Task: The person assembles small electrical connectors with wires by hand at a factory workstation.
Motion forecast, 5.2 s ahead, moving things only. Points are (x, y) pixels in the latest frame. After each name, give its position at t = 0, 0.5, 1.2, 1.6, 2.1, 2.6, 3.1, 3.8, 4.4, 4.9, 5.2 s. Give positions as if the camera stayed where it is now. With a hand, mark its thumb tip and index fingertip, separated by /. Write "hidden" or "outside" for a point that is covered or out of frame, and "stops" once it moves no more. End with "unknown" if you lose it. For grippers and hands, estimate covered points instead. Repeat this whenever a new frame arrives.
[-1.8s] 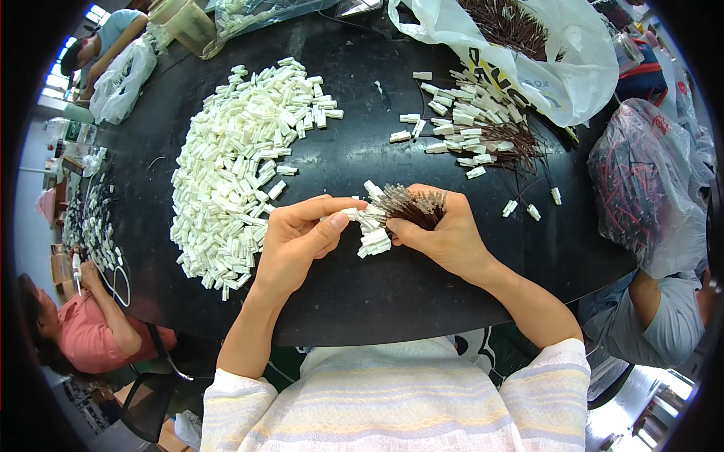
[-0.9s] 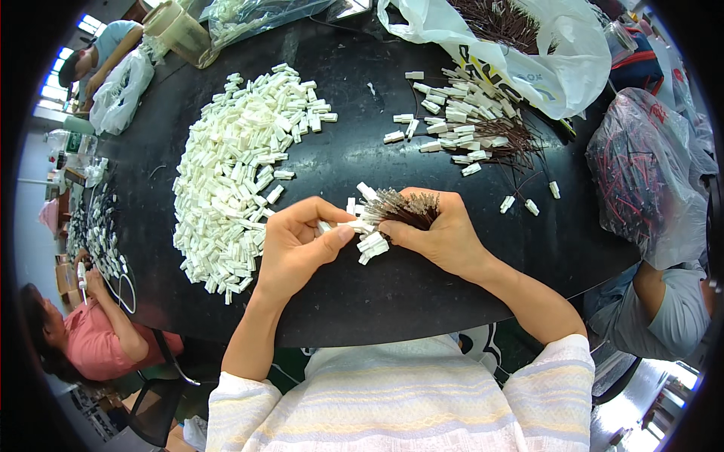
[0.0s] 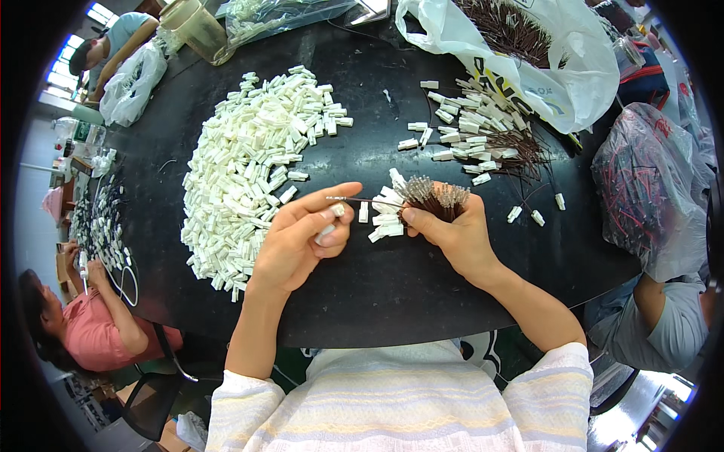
bundle of brown wires with metal terminals: (434, 199) (433, 209) (512, 110) (412, 211) (438, 205) (437, 209) (426, 219) (440, 199) (437, 211) (429, 216) (430, 209)
bunch of wired white connectors: (388, 211) (393, 215) (474, 143) (461, 145) hidden hidden hidden hidden hidden hidden hidden
single brown wire: (360, 200) (365, 214) (376, 207) (372, 208) (392, 216) (390, 221) (393, 232) hidden hidden hidden hidden
white plastic connector: (337, 210) hidden hidden hidden (367, 218) (369, 222) (383, 233) (390, 203) (395, 208) (385, 226) (386, 211)
white plastic connector: (325, 233) hidden hidden hidden hidden (337, 251) (331, 237) (322, 215) (358, 221) (369, 222) (375, 230)
left hand: (335, 203)/(357, 188) (337, 209)/(348, 198) (332, 203)/(345, 191) (358, 214)/(370, 201) (360, 221)/(375, 210) (355, 216)/(374, 231) (372, 228)/(383, 237) (321, 196)/(347, 206) (343, 215)/(351, 211) (357, 222)/(362, 213) (364, 232)/(366, 226)
right hand: (408, 211)/(408, 212) (409, 223)/(411, 215) (533, 110)/(528, 100) (409, 224)/(389, 210) (409, 219)/(408, 219) (406, 223)/(409, 229) (399, 234)/(407, 237) (410, 219)/(414, 213) (409, 220)/(409, 222) (402, 229)/(404, 235) (403, 221)/(405, 225)

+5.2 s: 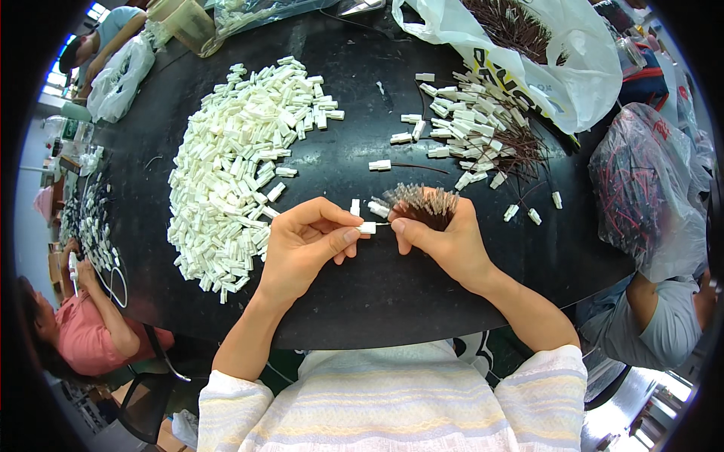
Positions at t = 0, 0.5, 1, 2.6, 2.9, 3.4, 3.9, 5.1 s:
white plastic connector: (379, 209) (376, 222) (376, 228) hidden hidden hidden hidden hidden
white plastic connector: (355, 207) (355, 207) (350, 208) (378, 230) (370, 235) hidden hidden hidden
white plastic connector: hidden (277, 191) (277, 191) (277, 191) (303, 200) (350, 214) (363, 225) (371, 229)
white plastic connector: (286, 172) (286, 172) (286, 172) (286, 172) (286, 172) (286, 172) (286, 172) (310, 184)
left hand: (355, 231)/(357, 224) (364, 241)/(367, 232) (342, 217)/(350, 204) (350, 228)/(355, 209) (288, 192)/(284, 179) (345, 214)/(342, 203) (358, 228)/(355, 217) (311, 190)/(312, 175)

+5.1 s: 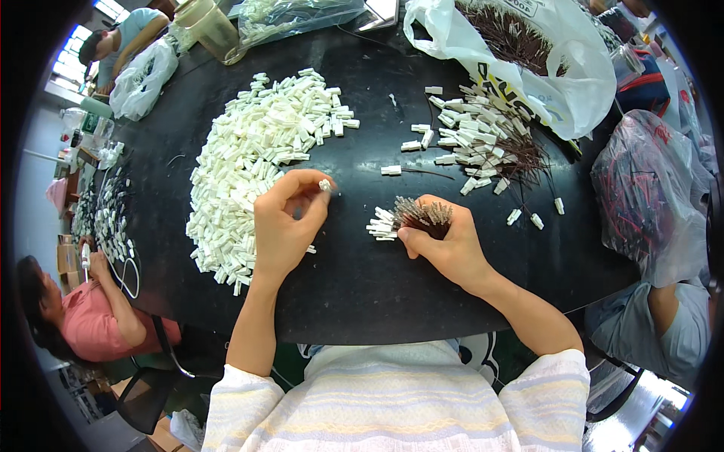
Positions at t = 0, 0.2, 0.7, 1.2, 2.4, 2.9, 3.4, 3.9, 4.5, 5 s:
bundle of brown wires with metal terminals: (424, 216) (421, 217) (422, 216) (431, 218) (571, 121) (581, 112) (565, 91) (557, 143) (435, 206) (437, 212)
white plastic connector: (325, 185) (358, 207) (377, 225) (384, 223) hidden hidden hidden hidden hidden hidden
handful of white connectors: hidden hidden hidden hidden (266, 110) (227, 142) (426, 153) (387, 199) (340, 229) (346, 229)
left hand: (326, 192)/(327, 178) (357, 217)/(359, 194) (374, 228)/(378, 216) (369, 227)/(382, 199) (286, 115)/(284, 111) (222, 106)/(240, 104) (452, 110)/(464, 121) (399, 169)/(424, 173) (370, 220)/(383, 214) (376, 225)/(388, 221)
right hand: (401, 232)/(404, 230) (394, 234)/(401, 231) (396, 229)/(400, 227) (405, 230)/(406, 222) (577, 125)/(577, 112) (560, 98)/(544, 116) (545, 85)/(534, 109) (530, 128)/(511, 135) (407, 218)/(408, 221) (406, 222)/(408, 224)

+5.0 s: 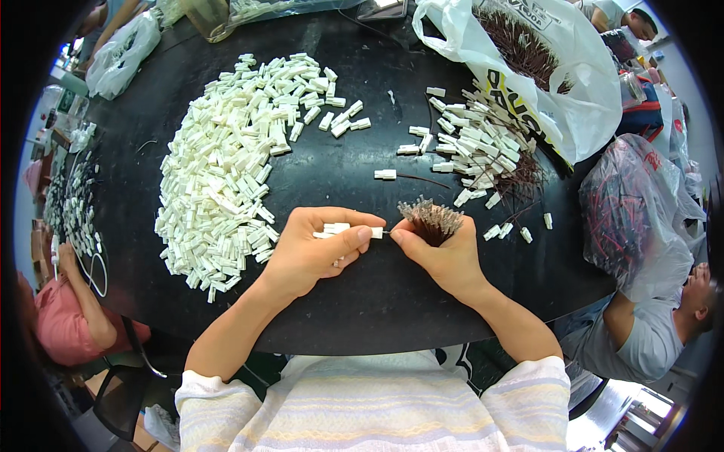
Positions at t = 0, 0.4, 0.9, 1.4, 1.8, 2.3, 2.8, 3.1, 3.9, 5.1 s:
bundle of brown wires with metal terminals: (432, 221) (432, 210) (447, 211) (432, 223) (426, 224) (436, 216) (427, 222) (418, 227) (434, 217) (426, 220)
left hand: (368, 233)/(380, 228) (352, 208)/(379, 212) (344, 211)/(365, 212) (354, 216)/(368, 208) (356, 222)/(361, 209) (364, 235)/(372, 217) (374, 245)/(374, 236) (375, 249)/(376, 237) (355, 227)/(353, 206) (372, 244)/(362, 234)
right hand: (400, 230)/(400, 232) (405, 222)/(402, 216) (416, 221)/(419, 217) (400, 235)/(407, 230) (396, 238)/(402, 231) (403, 231)/(406, 224) (398, 242)/(399, 235) (398, 241)/(397, 237) (404, 235)/(410, 228) (400, 234)/(401, 231)

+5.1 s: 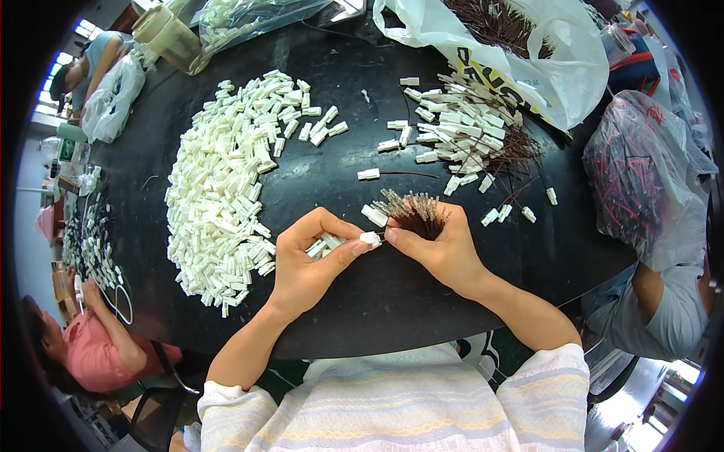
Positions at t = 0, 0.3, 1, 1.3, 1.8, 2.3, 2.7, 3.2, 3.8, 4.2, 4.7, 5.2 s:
bundle of brown wires with metal terminals: (415, 214) (410, 219) (429, 197) (424, 203) (415, 215) (413, 223) (418, 212) (420, 202) (425, 200) (420, 210) stops
handful of white connectors: (325, 244) (324, 241) (325, 250) (325, 249) (328, 251) (322, 248) (320, 247) (334, 252) (322, 245) (318, 254) (310, 243) (322, 245)
left hand: (363, 245)/(354, 237) (358, 242)/(356, 235) (336, 220)/(357, 211) (330, 213)/(343, 228) (332, 213)/(343, 234) (360, 232)/(354, 248) (357, 231)/(353, 248) (334, 209)/(359, 231) (343, 229)/(356, 215) (340, 227)/(354, 220) (345, 232)/(349, 229) (361, 240)/(361, 232)
right hand: (390, 232)/(392, 229) (388, 240)/(385, 234) (405, 213)/(409, 215) (403, 216)/(404, 215) (388, 228)/(396, 227) (385, 241)/(395, 238) (388, 241)/(390, 230) (391, 228)/(394, 221) (399, 224)/(403, 217) (393, 234)/(399, 228) (394, 236)/(392, 225) (392, 236)/(393, 229)

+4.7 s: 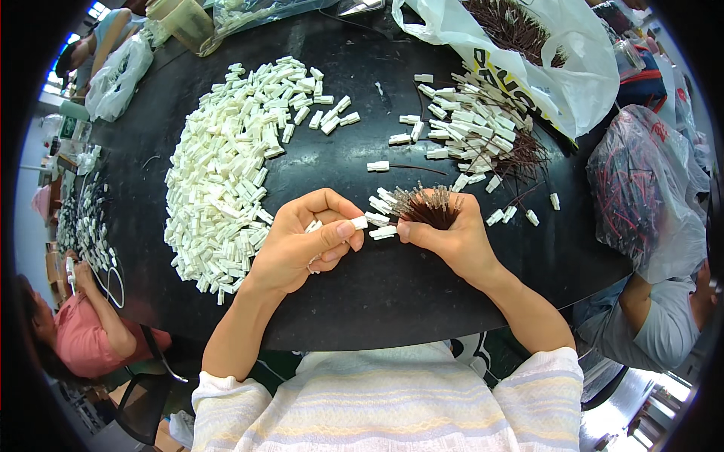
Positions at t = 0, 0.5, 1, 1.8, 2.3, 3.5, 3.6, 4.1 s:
bundle of brown wires with metal terminals: (427, 209) (427, 210) (428, 215) (434, 205) (424, 217) (421, 217) (417, 223) (431, 202)
left hand: (353, 223)/(356, 220) (367, 232)/(367, 224) (369, 234)/(366, 226) (331, 201)/(341, 188) (345, 213)/(348, 210) (361, 230)/(361, 221) (367, 237)/(368, 228) (327, 202)/(345, 190)
right hand: (400, 230)/(399, 219) (399, 230)/(400, 223) (398, 237)/(397, 228) (407, 217)/(408, 215) (394, 228)/(402, 225) (399, 230)/(407, 232) (396, 232)/(400, 233) (408, 216)/(409, 211)

